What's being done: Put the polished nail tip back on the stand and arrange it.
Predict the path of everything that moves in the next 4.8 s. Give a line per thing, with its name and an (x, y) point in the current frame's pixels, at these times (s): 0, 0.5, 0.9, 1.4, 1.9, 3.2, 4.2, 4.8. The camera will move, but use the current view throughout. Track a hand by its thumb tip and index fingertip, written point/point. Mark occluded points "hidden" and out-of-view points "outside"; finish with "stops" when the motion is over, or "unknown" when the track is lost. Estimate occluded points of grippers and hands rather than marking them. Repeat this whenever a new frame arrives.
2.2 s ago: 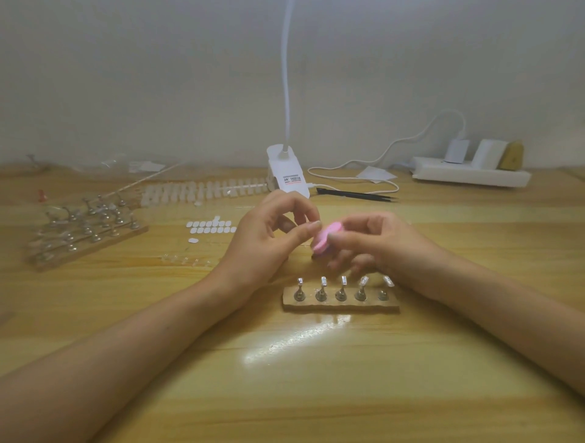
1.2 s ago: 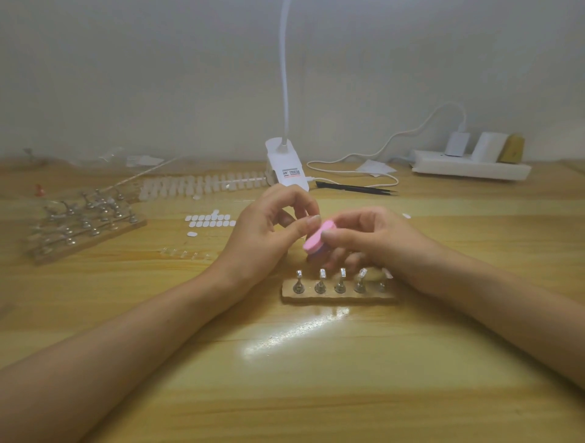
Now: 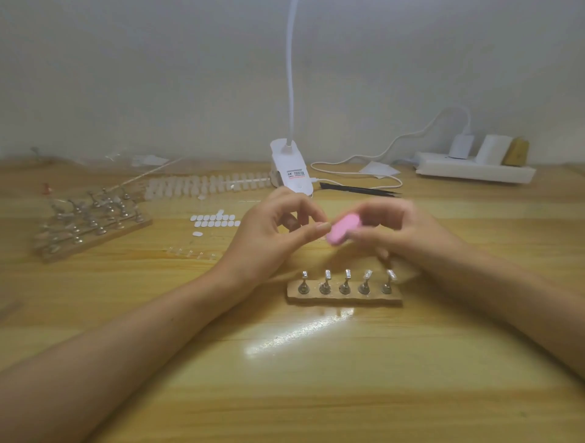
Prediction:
pink and purple nail buffer: (344, 228) (347, 250) stops
clear nail tip: (330, 226) (329, 227) (308, 262) (302, 274) stops
thin clear plastic nail tip strip: hidden hidden hidden hidden hidden (337, 226) (329, 216) hidden
left hand: (332, 229)/(327, 230) (336, 226)/(328, 234) (314, 299)/(318, 227) (308, 286)/(309, 223) (308, 287)/(305, 214) (330, 223)/(324, 214) (335, 206)/(326, 211) (335, 219)/(321, 220)
right hand: (344, 231)/(337, 233) (328, 229)/(328, 219) (309, 269)/(309, 257) (295, 283)/(302, 274) (294, 285)/(303, 280) (349, 228)/(350, 216) (348, 214)/(350, 210) (349, 253)/(344, 240)

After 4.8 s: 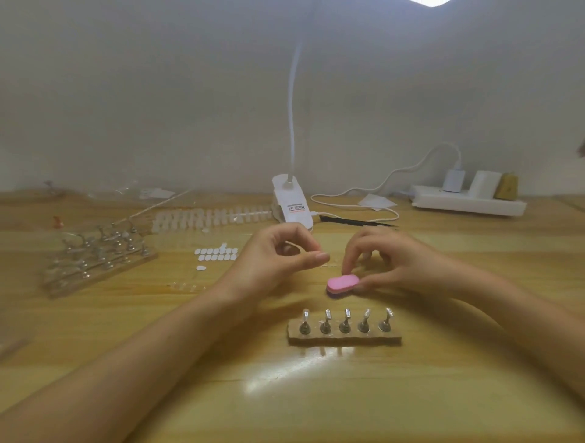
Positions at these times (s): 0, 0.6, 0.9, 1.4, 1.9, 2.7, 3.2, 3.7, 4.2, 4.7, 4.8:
pink and purple nail buffer: (343, 284) (333, 270) (330, 277) (337, 268) (331, 268) (325, 275) (324, 272) (333, 264) (343, 251) (328, 266) (327, 270)
left hand: (333, 257)/(320, 258) (326, 262)/(321, 268) (326, 263)/(318, 267) (324, 258)/(316, 262) (320, 254)/(314, 259) (322, 256)/(317, 262) (325, 258)/(319, 263) (325, 260)/(319, 266) (328, 265)/(323, 269) (326, 257)/(320, 263) (325, 256)/(319, 263)
right hand: (348, 288)/(343, 275) (340, 265)/(331, 259) (336, 269)/(329, 264) (338, 253)/(333, 258) (329, 269)/(321, 264) (329, 262)/(319, 268) (329, 255)/(321, 267) (331, 245)/(323, 256) (344, 234)/(333, 251) (336, 271)/(320, 258) (338, 270)/(319, 261)

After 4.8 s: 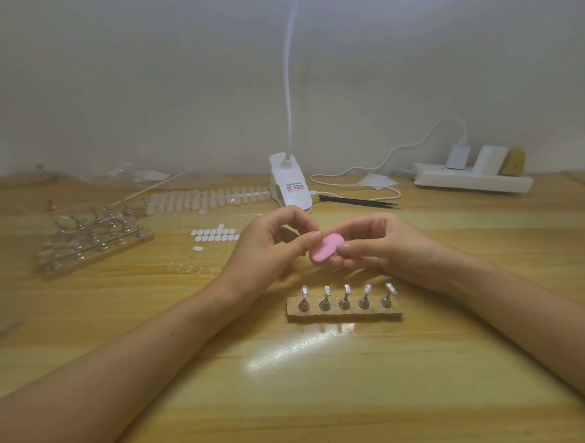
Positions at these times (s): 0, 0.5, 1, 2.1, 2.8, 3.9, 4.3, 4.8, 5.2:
pink and purple nail buffer: (326, 248) (337, 240) (336, 231) (322, 251) (331, 244) (334, 257) (343, 225) (341, 255) (341, 255)
clear nail tip: (322, 234) (322, 232) (323, 235) (321, 235) (323, 236) (322, 237) (326, 241) (322, 229) (331, 192)
left hand: (324, 233)/(318, 240) (324, 234)/(318, 238) (325, 234)/(318, 239) (323, 235)/(318, 241) (323, 237)/(318, 242) (322, 237)/(319, 242) (326, 240)/(322, 244) (325, 228)/(320, 235) (330, 184)/(332, 197)
right hand: (338, 247)/(318, 239) (341, 223)/(328, 238) (341, 218)/(327, 232) (331, 235)/(321, 245) (334, 228)/(326, 241) (331, 232)/(326, 248) (348, 211)/(332, 229) (332, 242)/(322, 211) (329, 198)/(324, 184)

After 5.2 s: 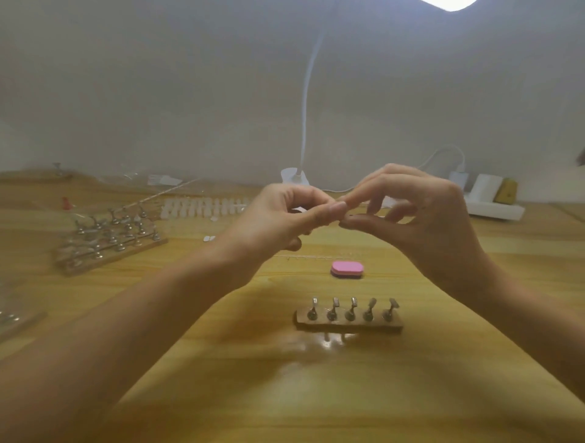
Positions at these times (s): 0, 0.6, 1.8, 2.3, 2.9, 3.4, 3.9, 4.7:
pink and purple nail buffer: (347, 269) (347, 269) (347, 269) (347, 269) (347, 269) (347, 269) (339, 265) (345, 255)
clear nail tip: (346, 211) (334, 300) stops
clear nail tip: hidden hidden hidden hidden (342, 242) (344, 238) (334, 258) (336, 253)
thin clear plastic nail tip strip: (307, 257) (307, 257) (307, 257) (363, 255) (343, 252) hidden hidden hidden
left hand: (347, 205)/(346, 216) (341, 312)/(340, 250) (332, 250)/(338, 244) (346, 254)/(337, 244) (344, 241)/(335, 246) (346, 242)/(340, 238) (334, 258)/(328, 259) (336, 255)/(328, 257)
right hand: (346, 218)/(340, 203) (331, 311)/(331, 297) (357, 261)/(357, 242) (354, 260)/(359, 244) (360, 257)/(358, 244) (356, 246)/(352, 236) (342, 268)/(337, 259) (343, 247)/(339, 247)

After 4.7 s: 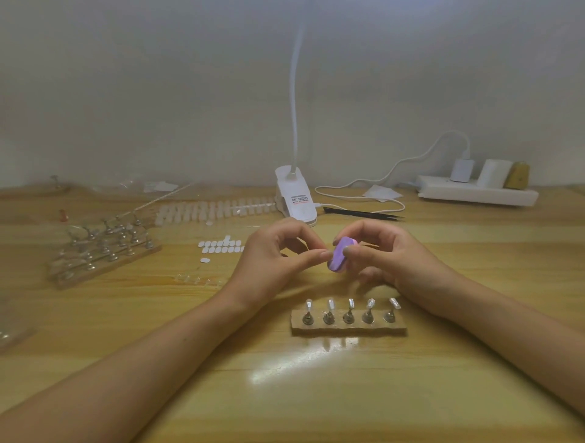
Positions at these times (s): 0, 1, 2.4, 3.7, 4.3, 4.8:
pink and purple nail buffer: (342, 254) (348, 263) (347, 245) (332, 263) (341, 253) (337, 269)
right hand: (337, 246)/(334, 245) (339, 241)/(346, 248) (343, 231)/(342, 244) (335, 243)/(334, 251) (341, 236)/(339, 246) (333, 243)/(336, 254)

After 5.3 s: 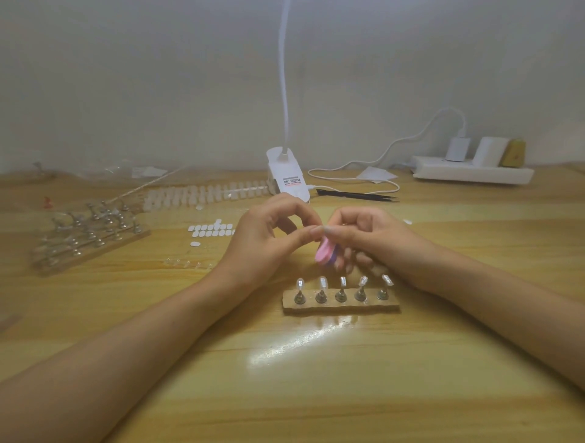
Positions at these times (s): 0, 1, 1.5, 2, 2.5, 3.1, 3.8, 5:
pink and purple nail buffer: (327, 250) (334, 235) (339, 253) stops
clear nail tip: (324, 230) (325, 230) (334, 227) (356, 226) (342, 277) (338, 279) stops
left hand: (324, 229)/(319, 233) (329, 233)/(324, 234) (343, 227)/(329, 240) (368, 221)/(358, 214) (349, 296)/(356, 238) (352, 290)/(350, 232) (331, 292)/(339, 210) (326, 215)/(325, 216)
right hand: (324, 225)/(326, 240) (332, 218)/(327, 229) (339, 243)/(320, 216) (346, 238)/(354, 219) (338, 289)/(351, 278) (330, 292)/(343, 285) (340, 235)/(339, 220) (324, 226)/(326, 215)

